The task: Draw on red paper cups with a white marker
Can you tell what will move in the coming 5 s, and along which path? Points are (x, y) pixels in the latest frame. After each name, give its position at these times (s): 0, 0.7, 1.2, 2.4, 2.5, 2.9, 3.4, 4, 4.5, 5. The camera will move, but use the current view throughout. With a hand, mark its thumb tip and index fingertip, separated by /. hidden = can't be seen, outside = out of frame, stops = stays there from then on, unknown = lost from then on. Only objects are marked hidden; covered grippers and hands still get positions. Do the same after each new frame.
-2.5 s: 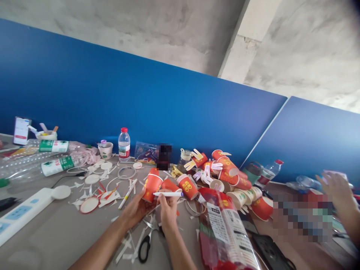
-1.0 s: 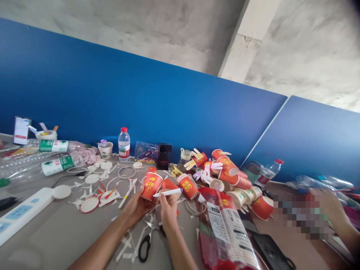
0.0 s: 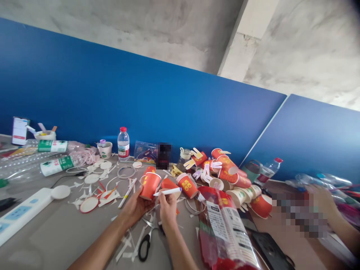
red paper cup with gold print: (150, 186) (150, 186) (148, 187) (146, 188) (146, 188) (146, 188) (146, 189) (147, 190) (146, 189) (143, 187)
white marker with purple tip: (168, 192) (169, 191) (167, 193) (165, 193) (163, 193) (171, 191) (168, 194) (167, 197) (169, 197) (162, 199)
purple marker cap: hidden hidden (180, 190) (179, 189) (176, 189) (184, 193) (177, 204) (175, 208) (178, 209) (163, 208)
left hand: (146, 187)/(153, 187) (146, 186)/(151, 189) (147, 187)/(153, 185) (146, 186)/(150, 185) (146, 187)/(151, 185) (144, 186)/(150, 184) (145, 186)/(150, 182) (145, 188)/(151, 184) (144, 187)/(150, 184) (142, 186)/(146, 181)
right hand: (158, 187)/(159, 193) (159, 186)/(160, 193) (156, 189)/(156, 195) (156, 190)/(156, 195) (155, 190)/(154, 196) (163, 184)/(163, 192) (161, 187)/(160, 189) (162, 188)/(159, 189) (164, 187)/(159, 189) (157, 189)/(154, 183)

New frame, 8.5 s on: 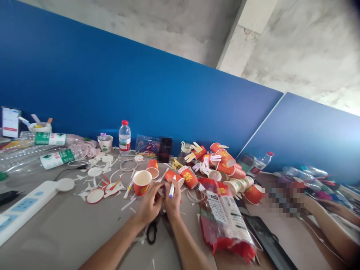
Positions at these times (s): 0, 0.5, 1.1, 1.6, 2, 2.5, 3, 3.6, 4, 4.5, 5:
white marker with purple tip: (172, 187) (173, 186) (177, 186) (176, 186) (174, 187) (174, 189) (174, 185) (164, 186) hidden hidden hidden
purple marker cap: (170, 197) (162, 189) (160, 189) (160, 188) (159, 188) (160, 191) (159, 184) (162, 190) hidden hidden hidden
left hand: (163, 193)/(165, 185) (164, 186)/(159, 190) (161, 182)/(158, 189) (161, 182)/(157, 190) (160, 182)/(156, 191) (159, 183)/(156, 196) (154, 180)/(154, 191) (160, 186)/(159, 196) (154, 186)/(153, 188) (154, 189)/(156, 193) (156, 193)/(158, 197)
right hand: (166, 181)/(165, 182) (171, 180)/(165, 180) (176, 175)/(174, 187) (176, 174)/(174, 186) (172, 175)/(169, 188) (168, 177)/(164, 190) (172, 173)/(165, 186) (158, 192)/(159, 176) (157, 184)/(155, 180) (156, 189)/(154, 180) (157, 193)/(155, 188)

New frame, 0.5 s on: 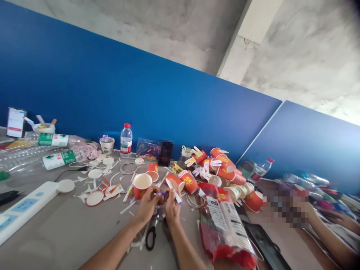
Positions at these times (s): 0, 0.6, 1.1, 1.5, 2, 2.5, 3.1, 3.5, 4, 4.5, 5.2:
white marker with purple tip: (174, 191) (178, 190) (177, 191) (175, 191) (174, 193) (175, 189) (165, 190) hidden hidden hidden (162, 199)
red paper cup with gold print: (175, 183) (175, 183) (175, 183) (175, 183) (175, 183) (175, 183) (175, 183) (175, 183) (175, 183) (175, 183) (177, 174)
left hand: (164, 190)/(160, 194) (162, 185)/(158, 193) (162, 185)/(158, 194) (161, 185)/(157, 195) (160, 187)/(156, 200) (155, 183)/(154, 195) (161, 190)/(159, 200) (154, 190)/(153, 192) (155, 193)/(156, 197) stops
right hand: (172, 184)/(166, 184) (177, 179)/(175, 191) (177, 178)/(174, 191) (173, 179)/(169, 192) (169, 181)/(165, 195) (173, 177)/(166, 190) (158, 196)/(160, 180) (157, 188)/(155, 184) (156, 193)/(154, 184) (157, 197)/(155, 192) (162, 196)/(166, 185)

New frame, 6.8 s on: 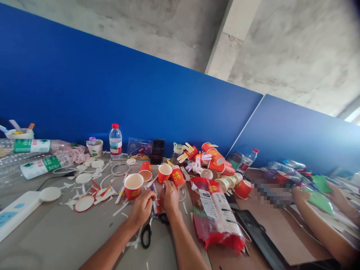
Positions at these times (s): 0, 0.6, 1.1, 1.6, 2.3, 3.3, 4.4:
red paper cup with gold print: (133, 186) (133, 186) (133, 186) (133, 186) (133, 186) (145, 188) (148, 190)
left hand: (151, 197)/(155, 201) (152, 197)/(156, 203) (153, 199)/(158, 203) (154, 199)/(162, 203) (154, 202)/(160, 190) (136, 177)/(138, 185) (140, 181)/(141, 178)
right hand: (164, 190)/(160, 185) (161, 191)/(157, 187) (161, 192)/(156, 188) (159, 194)/(155, 190) (163, 187)/(162, 182) (148, 193)/(148, 184) (156, 185)/(153, 187)

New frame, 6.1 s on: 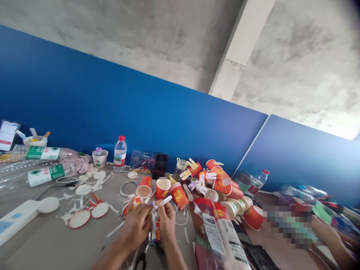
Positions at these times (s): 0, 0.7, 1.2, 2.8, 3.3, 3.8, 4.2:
red paper cup with gold print: (132, 205) (132, 205) (132, 205) (146, 196) (144, 199) (140, 205) (146, 211)
white marker with yellow tip: (161, 204) (162, 204) (160, 208) (157, 207) (155, 208) (159, 209) (165, 213)
left hand: (147, 213)/(155, 211) (144, 212)/(153, 207) (145, 210)/(150, 213) (129, 191)/(125, 191) (141, 198)/(141, 200) (144, 195)/(147, 200) (151, 201)/(151, 202)
right hand: (160, 201)/(155, 204) (161, 198)/(158, 204) (151, 206)/(149, 208) (148, 210)/(151, 196) (146, 210)/(151, 197) (151, 208)/(153, 199) (159, 208)/(154, 206)

